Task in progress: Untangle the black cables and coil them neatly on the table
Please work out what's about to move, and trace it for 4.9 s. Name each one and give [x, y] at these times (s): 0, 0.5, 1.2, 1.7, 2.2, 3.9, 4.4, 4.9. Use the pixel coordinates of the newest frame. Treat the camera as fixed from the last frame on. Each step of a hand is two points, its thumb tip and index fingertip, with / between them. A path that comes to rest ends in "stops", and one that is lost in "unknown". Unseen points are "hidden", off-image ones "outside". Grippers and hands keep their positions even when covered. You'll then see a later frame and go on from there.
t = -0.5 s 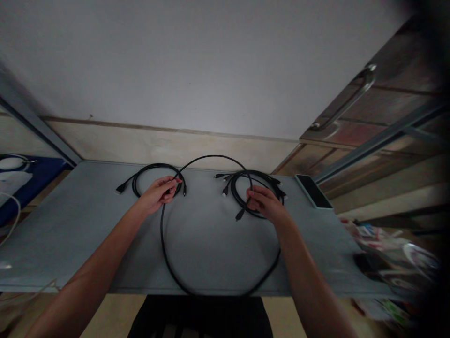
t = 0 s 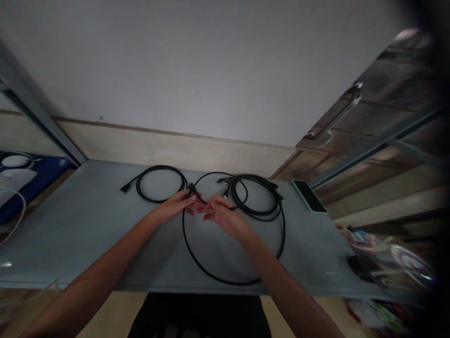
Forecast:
black HDMI cable: [231, 228] [218, 230] [219, 227] [215, 227] [209, 233] [204, 217] [215, 200] [211, 201]
left hand: [196, 197]/[200, 196] [191, 191]/[191, 199] [191, 189]/[195, 202] [196, 193]/[193, 201] [195, 200]/[199, 198] [190, 190]/[192, 187] [191, 190]/[197, 191] [190, 191]/[196, 189]
right hand: [213, 205]/[213, 208] [221, 194]/[217, 194] [214, 191]/[209, 189] [202, 195]/[200, 195] [204, 204]/[201, 209] [214, 187]/[211, 192] [240, 176]/[235, 181] unknown

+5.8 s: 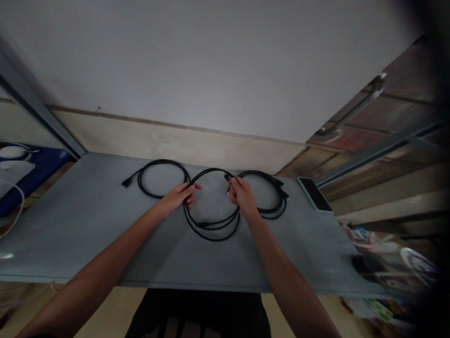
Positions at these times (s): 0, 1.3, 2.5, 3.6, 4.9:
black HDMI cable: [212, 205] [211, 181] [210, 208] [200, 188] [208, 200]
left hand: [196, 187]/[200, 189] [191, 181]/[190, 178] [195, 196]/[199, 183] [172, 168]/[172, 162] [189, 181]/[189, 177]
right hand: [232, 177]/[230, 184] [235, 180]/[237, 189] [224, 184]/[221, 178] [199, 229]/[199, 218] [228, 194]/[237, 189]

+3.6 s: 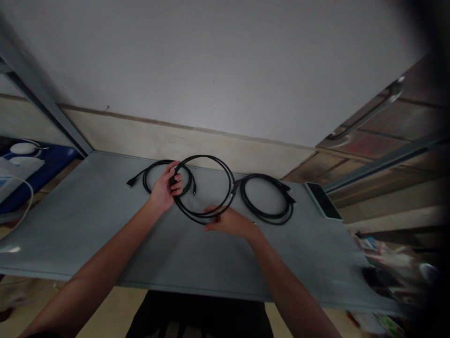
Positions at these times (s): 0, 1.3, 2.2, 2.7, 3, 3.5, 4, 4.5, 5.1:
black HDMI cable: [205, 190] [213, 202] [208, 200] [205, 203] [203, 199] [203, 199] [205, 201] [204, 198] [204, 203]
left hand: [177, 169]/[178, 163] [195, 182]/[194, 179] [189, 174]/[192, 179] [187, 175]/[186, 183] [184, 177]/[183, 178] [183, 176]/[185, 177] [186, 177]/[189, 177] [184, 177]/[186, 185] [191, 181]/[184, 181]
right hand: [203, 232]/[203, 221] [233, 197]/[242, 193] [242, 195]/[247, 192] unknown

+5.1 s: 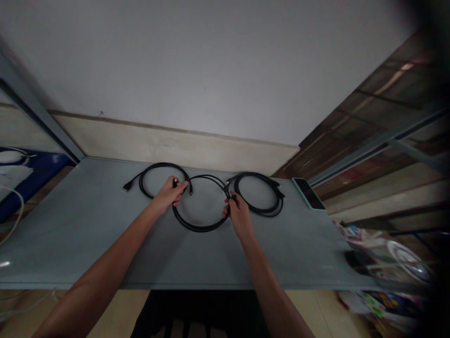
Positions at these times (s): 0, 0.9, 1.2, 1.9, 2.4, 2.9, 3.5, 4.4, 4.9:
black HDMI cable: [201, 203] [164, 180] stops
black HDMI cable: [258, 193] [258, 193] [258, 193] [258, 193] [258, 193] [259, 193] [265, 190] [227, 209] [232, 226]
left hand: [187, 182]/[181, 183] [136, 179]/[141, 178] [135, 184]/[142, 182] [134, 186]/[140, 171] [144, 190]/[140, 175] [136, 189]/[137, 182] [174, 172]/[174, 168] [201, 191]/[201, 185] [183, 173]/[188, 178]
right hand: [228, 197]/[229, 192] [193, 184]/[184, 183] [191, 187]/[181, 186] [193, 186]/[188, 176] [188, 192]/[188, 180] [261, 178]/[260, 175] [275, 167]/[271, 163] [241, 182]/[237, 178] [231, 213]/[221, 210]

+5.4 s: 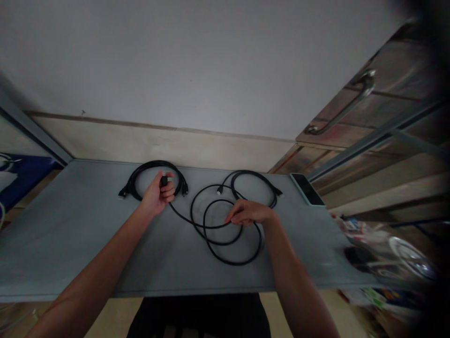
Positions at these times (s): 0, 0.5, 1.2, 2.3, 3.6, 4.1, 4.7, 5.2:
black HDMI cable: [224, 224] [227, 216] [233, 206] [230, 218] [215, 223] [218, 224] [216, 220] [219, 227]
left hand: [160, 169]/[169, 175] [141, 170]/[143, 180] [173, 180]/[180, 175] [192, 196]/[194, 199] [171, 175]/[173, 174] [176, 183]/[175, 169] [170, 176]/[174, 171] [175, 183]/[172, 168]
right hand: [234, 219]/[226, 219] [248, 205]/[241, 204] [255, 185]/[250, 180] [238, 203]/[233, 202] [232, 203]/[220, 188] [227, 204]/[218, 200] [242, 190]/[235, 177] [229, 204]/[222, 205]

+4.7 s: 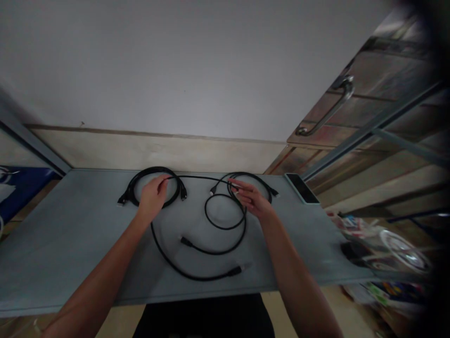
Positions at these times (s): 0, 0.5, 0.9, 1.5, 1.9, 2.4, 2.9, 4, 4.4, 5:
black HDMI cable: [214, 223] [218, 229] [208, 229] [209, 230] [202, 232] [208, 243] [191, 223] [177, 225] [166, 220] [153, 216]
left hand: [168, 181]/[173, 177] [174, 188]/[170, 174] [179, 191]/[179, 177] [174, 185]/[169, 171] [173, 187]/[177, 180] [177, 189]/[176, 183] [166, 179]/[163, 178] [181, 195]/[184, 192] [170, 183]/[170, 178] [164, 179]/[165, 176]
right hand: [238, 192]/[231, 180] [226, 207]/[221, 208] [230, 196]/[222, 193] [226, 208]/[218, 207] [234, 197]/[226, 184] [227, 219]/[218, 218] [246, 194]/[239, 185] [232, 209]/[226, 208] [237, 189]/[233, 183] [237, 191]/[233, 187]

